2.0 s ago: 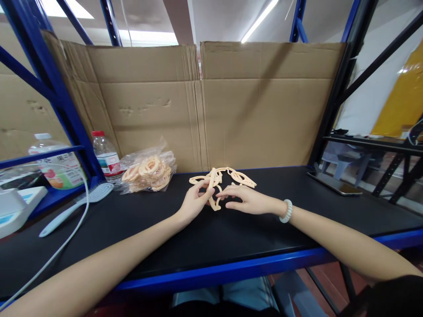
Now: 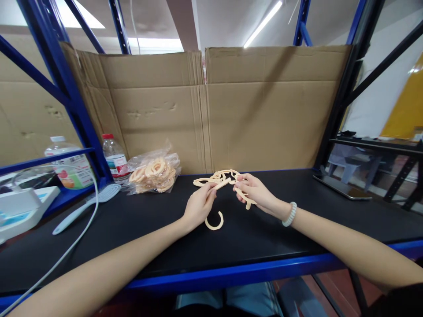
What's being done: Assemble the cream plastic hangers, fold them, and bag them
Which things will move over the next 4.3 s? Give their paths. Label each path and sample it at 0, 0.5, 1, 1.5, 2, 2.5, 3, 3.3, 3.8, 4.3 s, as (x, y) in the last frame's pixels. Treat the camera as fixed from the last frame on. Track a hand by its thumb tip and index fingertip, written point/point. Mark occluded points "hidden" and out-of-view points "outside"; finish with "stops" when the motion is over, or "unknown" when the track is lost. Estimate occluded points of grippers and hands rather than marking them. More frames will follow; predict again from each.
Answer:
cream hanger section with hook: (213, 203) (211, 209) (210, 216) (211, 209) (213, 203) (216, 200) (217, 201) (219, 196) (218, 195) (217, 200)
cream plastic hanger arm: (243, 195) (243, 209) (244, 213) (250, 190) (253, 195) (255, 194) hidden hidden hidden hidden
left hand: (215, 191)/(219, 187) (222, 198)/(225, 195) (215, 203)/(219, 203) unknown
right hand: (234, 183)/(237, 181) (227, 195)/(229, 204) (227, 201)/(233, 210) (244, 174)/(244, 180) (256, 191)/(251, 194) (248, 189)/(243, 189) (231, 213)/(227, 209) (231, 207)/(234, 204) (229, 208)/(235, 205) (228, 214)/(234, 212)

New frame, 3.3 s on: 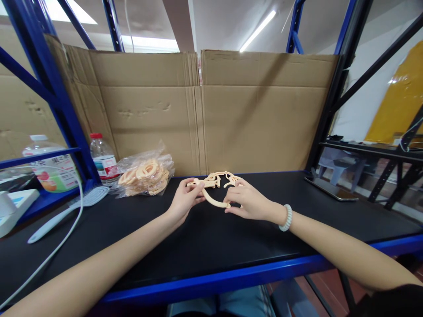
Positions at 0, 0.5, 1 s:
left hand: (204, 184)/(198, 180) (221, 207)/(222, 207) (218, 211)/(217, 216)

